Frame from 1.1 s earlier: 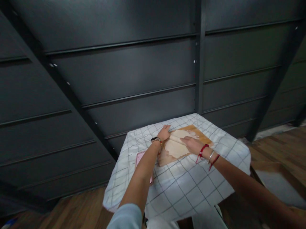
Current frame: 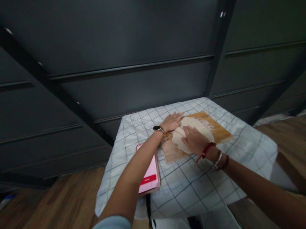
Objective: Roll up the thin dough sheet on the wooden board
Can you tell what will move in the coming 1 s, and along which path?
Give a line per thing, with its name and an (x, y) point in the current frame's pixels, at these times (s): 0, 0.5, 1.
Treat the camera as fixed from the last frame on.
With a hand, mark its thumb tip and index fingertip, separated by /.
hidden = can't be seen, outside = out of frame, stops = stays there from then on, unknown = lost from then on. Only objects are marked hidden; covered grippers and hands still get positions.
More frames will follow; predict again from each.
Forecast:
wooden rolling pin: (181, 134) (176, 139) (180, 142)
left hand: (178, 124)/(184, 114) (173, 126)/(178, 117) (168, 130)/(172, 121)
right hand: (181, 139)/(181, 129) (174, 150)/(176, 133) (182, 139)/(178, 128)

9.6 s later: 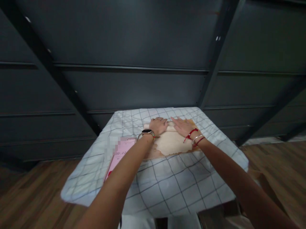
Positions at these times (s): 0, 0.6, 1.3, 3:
left hand: (167, 122)/(166, 122) (165, 113)/(165, 114) (166, 114)/(166, 115) (163, 112)/(163, 113)

